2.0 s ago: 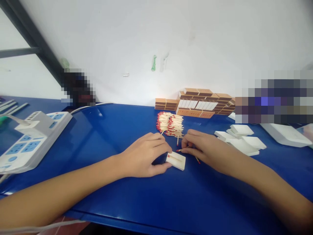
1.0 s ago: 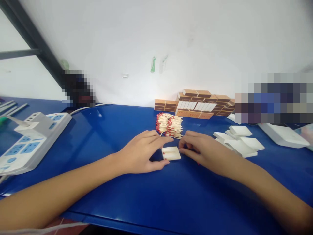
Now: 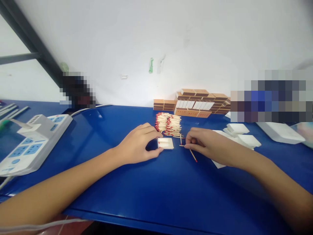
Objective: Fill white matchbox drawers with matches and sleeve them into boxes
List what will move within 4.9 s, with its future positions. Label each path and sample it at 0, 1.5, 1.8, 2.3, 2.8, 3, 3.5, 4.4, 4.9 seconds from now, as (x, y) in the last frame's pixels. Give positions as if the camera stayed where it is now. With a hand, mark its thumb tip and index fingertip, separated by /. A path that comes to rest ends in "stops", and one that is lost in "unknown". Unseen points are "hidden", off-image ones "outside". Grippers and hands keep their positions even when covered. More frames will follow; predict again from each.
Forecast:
white matchbox drawer: (166, 144) (169, 145) (169, 146) (168, 148) (168, 148) (169, 148) (170, 149) stops
red-tipped match: (183, 146) (169, 144) hidden hidden hidden hidden hidden hidden hidden
red-tipped match: (193, 155) (193, 155) (193, 155) (184, 144) (181, 142) (178, 139) (170, 148) hidden hidden
left hand: (162, 149)/(165, 139) (167, 151)/(169, 141) (166, 152)/(168, 142) (166, 154)/(168, 145) (165, 154)/(167, 145) (166, 155)/(169, 142) (166, 155)/(171, 139) stops
right hand: (184, 144)/(191, 148) (170, 144)/(172, 143) (190, 146)/(189, 145) (187, 141)/(188, 144) (184, 140)/(187, 144) (182, 138)/(184, 142) (178, 148)/(179, 151) (175, 145)/(178, 149) (179, 137)/(182, 140)

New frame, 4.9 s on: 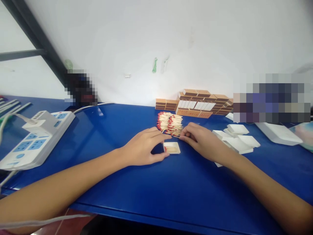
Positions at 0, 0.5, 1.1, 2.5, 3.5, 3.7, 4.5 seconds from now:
red-tipped match: hidden (177, 127) (168, 143) hidden hidden hidden hidden
red-tipped match: hidden hidden hidden (182, 132) (172, 147) hidden hidden
left hand: (169, 154)/(174, 139) (169, 154)/(174, 138) (167, 149)/(171, 134) (166, 150)/(170, 133) (170, 154)/(174, 135) stops
right hand: (181, 136)/(183, 139) (182, 137)/(177, 135) (171, 143)/(171, 144) (188, 131)/(189, 133) (174, 146)/(176, 148) (178, 146)/(179, 147) (178, 146)/(179, 149)

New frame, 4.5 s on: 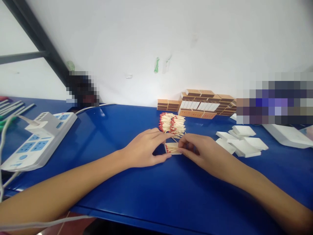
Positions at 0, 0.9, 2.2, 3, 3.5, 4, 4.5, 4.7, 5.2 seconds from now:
white matchbox drawer: (173, 149) (173, 149) (174, 151) (174, 151) (174, 151) (174, 152) (176, 157) (176, 157) (174, 154)
red-tipped match: hidden hidden (191, 142) (184, 145) (173, 150) hidden hidden hidden hidden
left hand: (170, 157)/(175, 137) (170, 156)/(175, 137) (171, 158)/(176, 139) (171, 157)/(176, 139) (172, 158)/(177, 139) (172, 158)/(177, 140) (174, 165)/(173, 154) (173, 163)/(172, 154) (172, 160)/(173, 148)
right hand: (180, 148)/(182, 152) (182, 144)/(183, 147) (191, 139)/(194, 142) (187, 142)/(191, 146) (177, 149)/(178, 151) (178, 148)/(177, 153) (175, 140)/(179, 142) (175, 140)/(178, 141) (178, 139)/(179, 141)

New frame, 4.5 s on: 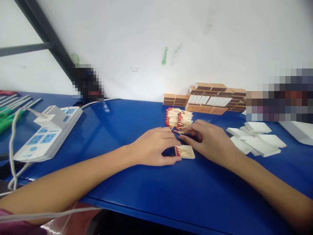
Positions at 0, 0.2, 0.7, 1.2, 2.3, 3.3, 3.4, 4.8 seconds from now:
white matchbox drawer: (184, 152) (184, 152) (183, 148) (181, 145) (181, 144) (182, 146) (182, 144) (183, 147)
red-tipped match: hidden hidden hidden hidden (188, 137) (181, 142) hidden hidden
left hand: (182, 159)/(181, 149) (182, 158)/(180, 149) (180, 154)/(181, 142) (179, 152)/(182, 136) (178, 150)/(182, 133) (180, 151)/(186, 130) stops
right hand: (183, 135)/(187, 136) (183, 135)/(186, 136) (186, 134)/(187, 136) (191, 136)/(193, 139) (195, 140)/(199, 144) (186, 142)/(185, 143) (190, 139)/(190, 140) (187, 142)/(184, 146)

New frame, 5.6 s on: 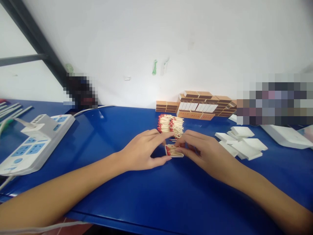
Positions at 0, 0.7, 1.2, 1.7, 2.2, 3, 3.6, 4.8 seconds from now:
white matchbox drawer: (174, 151) (177, 158) (175, 158) (171, 149) (172, 146) (170, 144) (172, 144) (173, 153)
red-tipped match: hidden hidden hidden (178, 127) (176, 132) (177, 134) (171, 142) hidden
left hand: (171, 158)/(175, 135) (172, 163)/(180, 142) (171, 164)/(179, 144) (167, 154)/(173, 135) (168, 152)/(173, 133) (167, 149)/(171, 131) (168, 150)/(172, 132) (169, 158)/(175, 140)
right hand: (179, 148)/(178, 151) (177, 142)/(176, 143) (178, 143)/(181, 147) (185, 134)/(179, 131) (183, 137)/(183, 139) (181, 135)/(181, 135) (175, 142)/(176, 143) (178, 150)/(180, 154)

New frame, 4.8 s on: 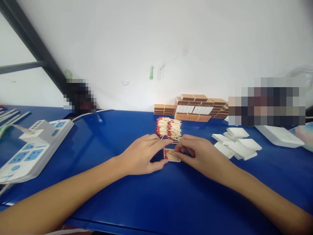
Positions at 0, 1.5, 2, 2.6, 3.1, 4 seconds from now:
left hand: (168, 160)/(173, 142) (168, 160)/(170, 152) (168, 160)/(169, 152) (169, 163)/(170, 154) (169, 163)/(170, 155) (168, 158)/(169, 149)
right hand: (176, 151)/(179, 156) (175, 149)/(179, 155) (174, 150)/(179, 157) (184, 143)/(184, 144) (179, 143)/(181, 146) (176, 141)/(177, 143)

